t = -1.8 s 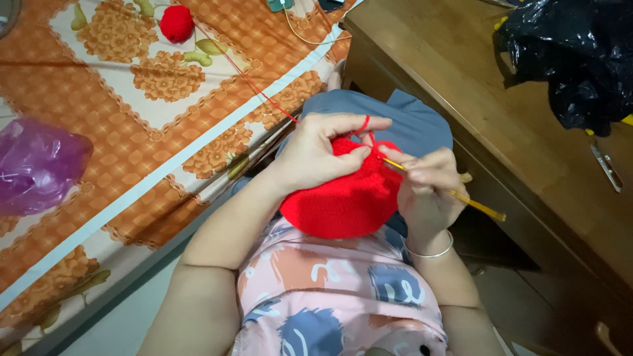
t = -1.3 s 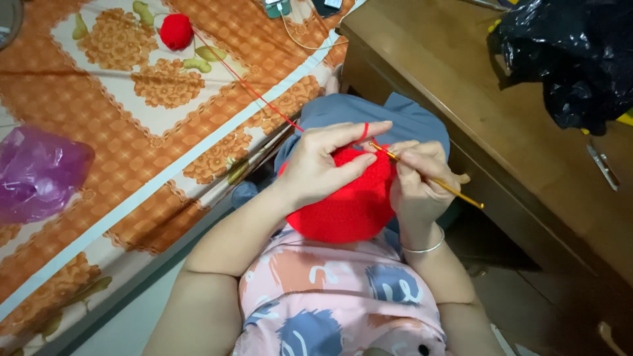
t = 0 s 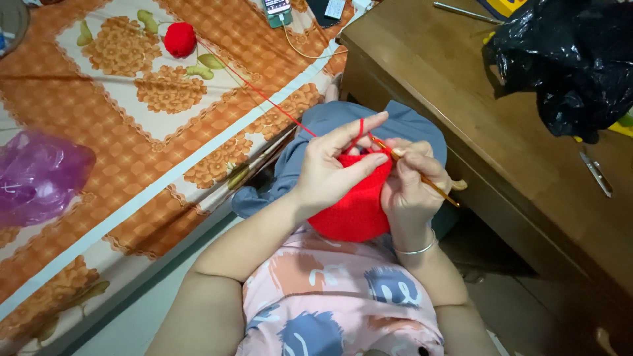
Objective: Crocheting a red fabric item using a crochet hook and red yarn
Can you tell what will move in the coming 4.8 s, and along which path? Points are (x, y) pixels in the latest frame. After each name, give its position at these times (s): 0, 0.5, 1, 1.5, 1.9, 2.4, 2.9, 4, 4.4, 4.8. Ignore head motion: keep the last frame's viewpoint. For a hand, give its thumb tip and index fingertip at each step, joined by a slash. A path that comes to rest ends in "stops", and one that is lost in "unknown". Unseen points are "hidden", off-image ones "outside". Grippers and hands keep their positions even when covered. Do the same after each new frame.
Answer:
gold crochet hook: (415, 171) (433, 182) (446, 191) (433, 202) (445, 195) (452, 186) (437, 192) (456, 174) (457, 151) (428, 158)
left hand: (385, 157)/(382, 118) (375, 163)/(383, 122) (368, 170)/(387, 136) (378, 166)/(387, 129) (379, 172)/(389, 135) (371, 174)/(395, 146) (379, 170)/(390, 130) (371, 168)/(396, 152) (370, 169)/(394, 154) (386, 170)/(399, 148)
right hand: (399, 161)/(406, 159) (404, 169)/(410, 168) (409, 174)/(410, 178) (397, 178)/(397, 186) (406, 171)/(405, 175) (409, 167)/(409, 174) (399, 176)/(401, 178) (419, 161)/(409, 161) (443, 146)/(432, 147) (417, 153)/(411, 153)

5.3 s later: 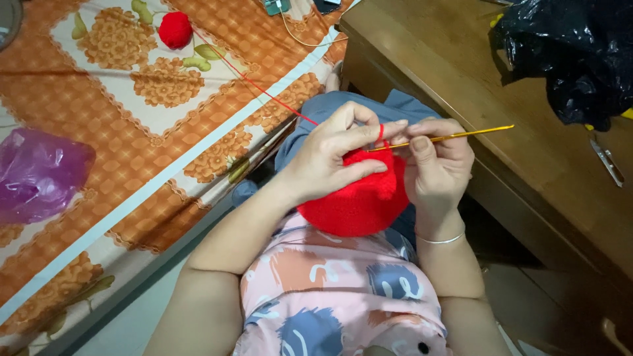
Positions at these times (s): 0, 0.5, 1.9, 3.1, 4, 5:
red crocheted fabric piece: (356, 198) (342, 198) (340, 198) (339, 199) (345, 195) (363, 186)
gold crochet hook: (441, 138) (440, 134) (451, 148) (408, 198) (430, 168) (441, 175)
left hand: (387, 164)/(398, 123) (377, 161)/(397, 115) (369, 160)/(392, 117) (372, 157)/(386, 115) (374, 151)/(387, 122) (359, 162)/(341, 159)
right hand: (418, 134)/(416, 131) (431, 130)/(424, 128) (433, 147)/(428, 143) (380, 181)/(393, 174) (407, 159)/(410, 153) (420, 154)/(423, 154)

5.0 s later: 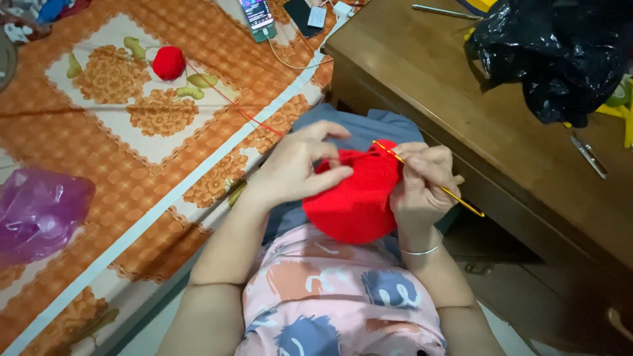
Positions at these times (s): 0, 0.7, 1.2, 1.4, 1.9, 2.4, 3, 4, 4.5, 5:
red crocheted fabric piece: (356, 195) (352, 198) (346, 196) (354, 195) (349, 200) (346, 204) (346, 204) (349, 202) stops
gold crochet hook: (428, 178) (415, 169) (416, 172) (414, 165) (409, 163) (419, 169) (447, 165) (413, 147) (419, 147) (421, 139)
left hand: (350, 173)/(334, 171) (358, 153)/(355, 115) (324, 122)/(331, 97) (341, 163)/(351, 144) (345, 142)/(338, 96) (370, 165)/(336, 85) (366, 174)/(370, 92) (374, 161)/(378, 88) (370, 162)/(359, 89) (367, 166)/(357, 93)
right hand: (407, 160)/(410, 161) (400, 163)/(401, 159) (396, 163)/(396, 160) (393, 151)/(396, 148) (396, 159)/(399, 155) (398, 164)/(397, 158) (417, 164)/(400, 158) (394, 148)/(386, 145) (394, 146)/(383, 143) (407, 141)/(400, 137)

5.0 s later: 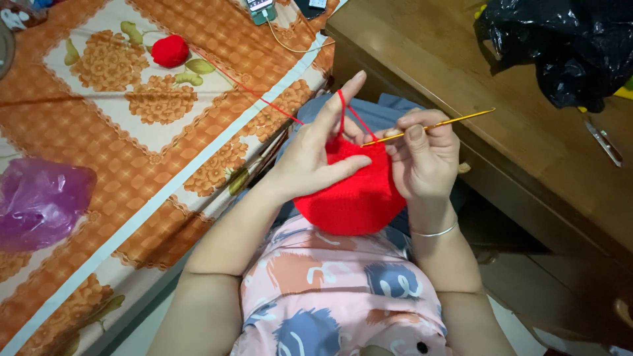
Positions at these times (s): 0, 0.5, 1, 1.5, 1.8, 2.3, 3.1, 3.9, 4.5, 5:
red crocheted fabric piece: (352, 194) (356, 191) (357, 191) (349, 192) (345, 197) (346, 194) (353, 192) (352, 179) (346, 166) (346, 185)
gold crochet hook: (427, 128) (446, 129) (449, 134) (413, 187) (389, 185) (430, 191) (410, 164) (411, 130) (399, 123) (409, 143)
left hand: (370, 157)/(359, 77) (364, 155)/(357, 83) (363, 152)/(354, 84) (361, 147)/(338, 81) (365, 159)/(353, 95) (359, 154)/(354, 87) (367, 140)/(352, 82) (365, 124)/(339, 61) (352, 102)/(331, 57) (367, 143)/(337, 62)
right hand: (413, 129)/(405, 124) (427, 131)/(414, 125) (422, 135)/(408, 134) (385, 161)/(379, 163) (373, 167)/(363, 172) (414, 183)/(400, 173) (384, 143)/(382, 147) (401, 124)/(408, 116) (389, 118)/(393, 110) (388, 138)/(391, 132)

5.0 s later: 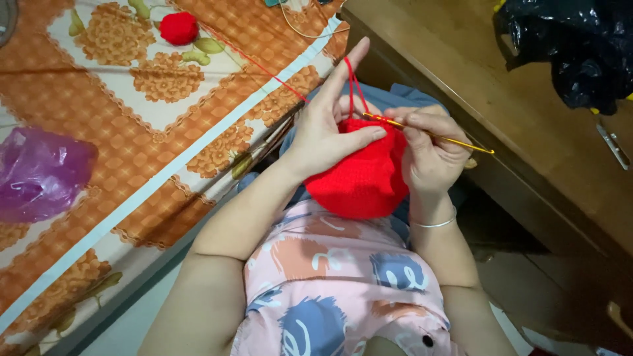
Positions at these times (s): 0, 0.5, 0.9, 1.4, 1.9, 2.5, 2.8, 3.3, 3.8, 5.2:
red crocheted fabric piece: (360, 173) (358, 180) (356, 181) (357, 183) (358, 186) (363, 178) (365, 178) (365, 170) (371, 151) (371, 148)
gold crochet hook: (428, 133) (458, 140) (466, 136) (472, 144) (475, 138) (450, 109) (446, 113) (412, 101) (389, 85) (394, 132)
left hand: (384, 131)/(361, 44) (375, 140)/(375, 58) (373, 147)/(399, 69) (376, 149)/(409, 73) (368, 155)/(424, 88) (392, 120)/(404, 57) (385, 120)/(397, 71) (352, 98)/(362, 65) (334, 85)/(347, 54) (344, 145)/(360, 127)
right hand: (407, 127)/(410, 120) (438, 136)/(424, 129) (450, 136)/(432, 131) (449, 139)/(434, 135) (453, 140)/(437, 134) (430, 110)/(422, 104) (417, 112)/(409, 108) (390, 157)/(392, 142) (436, 141)/(432, 120) (416, 146)/(429, 122)

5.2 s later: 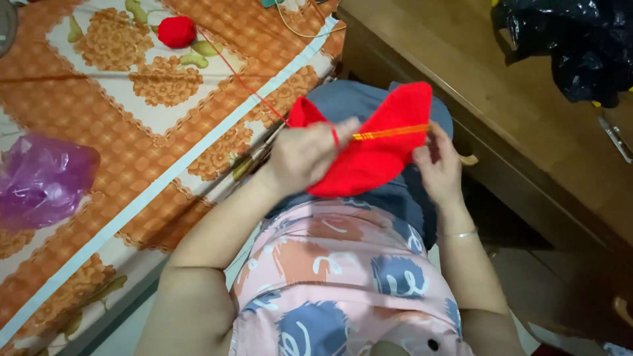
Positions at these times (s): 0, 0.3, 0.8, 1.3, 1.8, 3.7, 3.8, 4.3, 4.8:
red crocheted fabric piece: (368, 148) (366, 165) (377, 178) (385, 164) (394, 149) (391, 103) (383, 98) (367, 106) hidden
gold crochet hook: (390, 133) (404, 223) (406, 233) (391, 177) (405, 113) (396, 46) hidden hidden hidden
left hand: (340, 146)/(355, 128) (362, 245)/(362, 236) (378, 235)/(379, 237) (330, 186)/(351, 173) (353, 111)/(379, 98) (372, 36)/(367, 29) (366, 43)/(364, 36) (367, 68)/(364, 70) unknown
right hand: (414, 144)/(426, 120) (426, 157)/(432, 140) (486, 135)/(434, 125) (478, 146)/(460, 156) (497, 139)/(476, 128) (396, 169)/(415, 131) (391, 140)/(387, 109) (378, 81)/(377, 67) (375, 172)/(364, 160)

